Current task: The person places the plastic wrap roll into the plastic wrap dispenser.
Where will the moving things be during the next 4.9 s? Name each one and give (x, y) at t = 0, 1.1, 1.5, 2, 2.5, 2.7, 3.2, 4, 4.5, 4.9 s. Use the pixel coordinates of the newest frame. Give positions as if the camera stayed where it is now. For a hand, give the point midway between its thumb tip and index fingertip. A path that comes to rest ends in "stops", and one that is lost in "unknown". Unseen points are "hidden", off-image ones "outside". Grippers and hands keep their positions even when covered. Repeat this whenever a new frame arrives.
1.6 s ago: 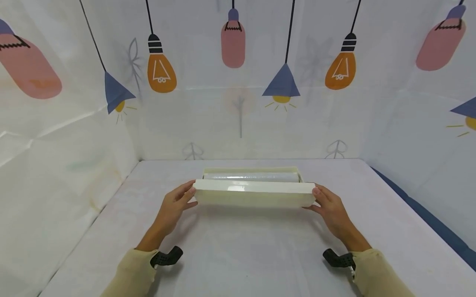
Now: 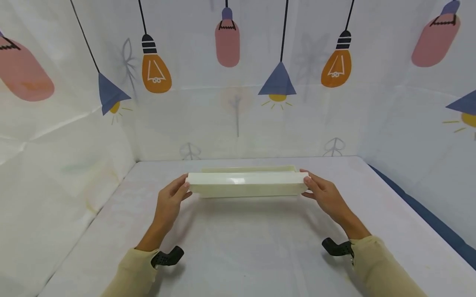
white plastic wrap dispenser lid: (247, 182) (247, 175) (246, 173) stops
left hand: (188, 180) (188, 176) (187, 174) (192, 174) (193, 177) (193, 177) (195, 180) (198, 181) stops

